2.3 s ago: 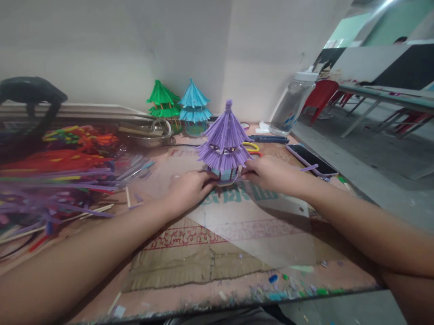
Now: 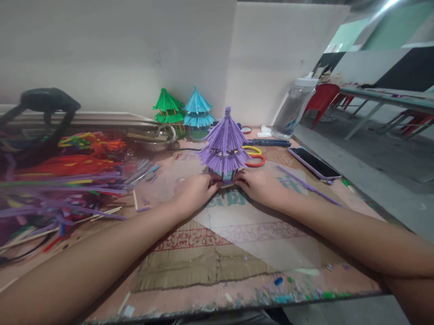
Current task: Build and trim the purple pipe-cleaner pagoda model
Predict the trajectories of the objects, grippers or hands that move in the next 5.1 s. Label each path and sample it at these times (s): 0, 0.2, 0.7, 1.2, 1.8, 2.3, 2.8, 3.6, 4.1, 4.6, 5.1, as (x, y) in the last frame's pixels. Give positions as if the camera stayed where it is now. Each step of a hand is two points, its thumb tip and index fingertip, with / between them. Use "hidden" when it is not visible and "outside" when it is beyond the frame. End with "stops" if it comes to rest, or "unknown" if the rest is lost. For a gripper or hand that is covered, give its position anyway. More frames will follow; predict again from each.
purple pipe cleaner: (232, 184) (230, 184) (228, 185) (223, 192) (245, 202) (217, 203) (203, 198) (202, 199) (207, 181) (199, 165) (203, 167)
left hand: (218, 184)/(219, 183) (218, 183)/(218, 183) (217, 183)/(217, 183) (218, 183)/(217, 183) (218, 184)/(217, 184) (221, 188)/(218, 187) (216, 184)/(219, 183) (215, 181)/(208, 179) (215, 181)/(210, 182) (216, 185)/(215, 185) (217, 186)/(215, 184)
right hand: (236, 182)/(234, 182) (236, 181)/(232, 182) (233, 180)/(235, 181) (225, 195)/(222, 194) (226, 184)/(224, 185) (222, 183)/(224, 184) (228, 185)/(223, 185) stops

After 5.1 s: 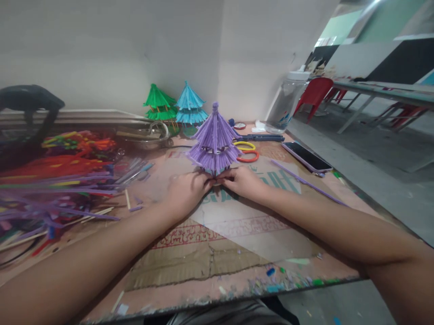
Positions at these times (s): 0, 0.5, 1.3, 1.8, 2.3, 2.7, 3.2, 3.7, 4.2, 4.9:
purple pipe cleaner: (197, 164) (195, 163) (227, 185) (243, 180) (237, 195) (240, 169) (234, 171) (222, 173) stops
right hand: (219, 181)/(215, 179) (220, 182)/(217, 182) (231, 187)/(233, 189) (241, 181)/(242, 185) (248, 209)/(242, 207) (235, 178)/(230, 179) (224, 181)/(221, 178) (222, 178)/(221, 181) (229, 176)/(232, 182) (219, 175)/(224, 179)

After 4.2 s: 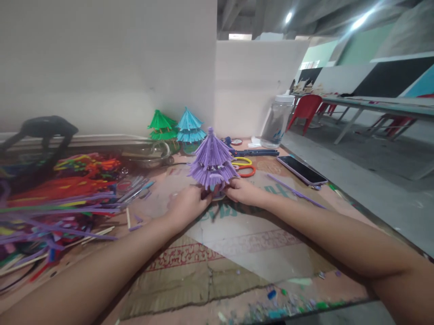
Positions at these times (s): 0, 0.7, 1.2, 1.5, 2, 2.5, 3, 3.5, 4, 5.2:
purple pipe cleaner: (218, 188) (221, 186) (222, 184) (222, 185) (226, 184) (221, 189) (223, 195) (224, 211) (242, 198) (232, 187)
left hand: (212, 193)/(203, 201) (212, 194)/(206, 200) (212, 194)/(207, 200) (213, 195)/(207, 200) (212, 195)/(205, 200) (212, 196)/(207, 200) (213, 195)/(207, 200) (213, 194)/(208, 199) (212, 195)/(205, 199) (209, 199)/(212, 196)
right hand: (227, 191)/(230, 198) (217, 191)/(223, 194) (222, 195)/(222, 200) (224, 193)/(228, 201) (226, 192)/(225, 196) (224, 205)/(223, 205) (225, 209)/(229, 212) (226, 211)/(217, 208) (238, 204)/(227, 207) (230, 193)/(231, 196)

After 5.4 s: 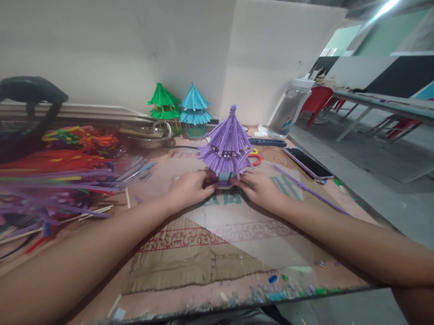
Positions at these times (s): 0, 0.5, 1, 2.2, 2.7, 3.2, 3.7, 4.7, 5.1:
left hand: (213, 186)/(213, 183) (214, 185)/(214, 184) (213, 185)/(211, 184) (207, 180)/(206, 176) (207, 177)/(209, 178) (210, 178)/(208, 181) (209, 177)/(204, 178) (209, 176)/(213, 171) (213, 178)/(214, 176)
right hand: (236, 182)/(235, 186) (238, 185)/(233, 190) (238, 185)/(234, 189) (242, 173)/(242, 177) (242, 169)/(242, 173) (243, 169)/(242, 172) (239, 175)/(242, 178) (232, 180)/(231, 182) (232, 180)/(230, 181)

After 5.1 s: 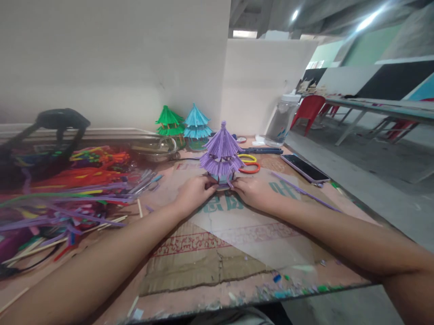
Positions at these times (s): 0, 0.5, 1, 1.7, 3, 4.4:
purple pipe cleaner: (231, 181) (235, 176) (238, 173) (235, 178) (230, 182) (225, 181)
left hand: (216, 186)/(216, 185) (210, 184)/(213, 184) (204, 181)/(207, 179) (210, 185)/(213, 186) (217, 189)/(216, 189) (216, 187)/(215, 186)
right hand: (233, 188)/(232, 189) (238, 180)/(239, 183) (240, 176)/(241, 181) (238, 183)/(240, 189) (233, 189)/(231, 189) (227, 185)/(229, 187)

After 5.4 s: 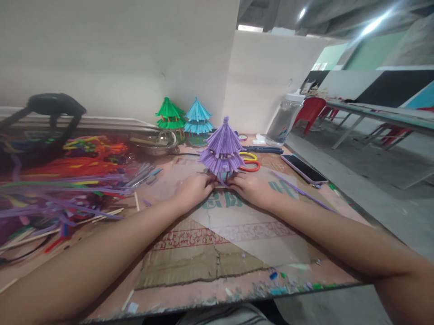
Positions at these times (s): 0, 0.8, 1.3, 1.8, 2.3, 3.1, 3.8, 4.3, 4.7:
purple pipe cleaner: (223, 182) (224, 184) (225, 184) (228, 182) (230, 181) (232, 179) (241, 182) stops
left hand: (215, 183)/(216, 183) (216, 185)/(217, 186) (223, 184)/(221, 188) (220, 184)/(218, 188) (223, 186)/(221, 188) (221, 184)/(221, 185) (223, 189)/(218, 189) (222, 189)/(221, 185) (225, 186)/(223, 186)
right hand: (229, 186)/(228, 185) (232, 187)/(230, 188) (228, 190)/(230, 191) (232, 180)/(230, 182) (232, 178)/(227, 180) (232, 178)/(226, 178) (247, 189)/(243, 190) (247, 190)/(244, 192) (245, 192)/(243, 195)

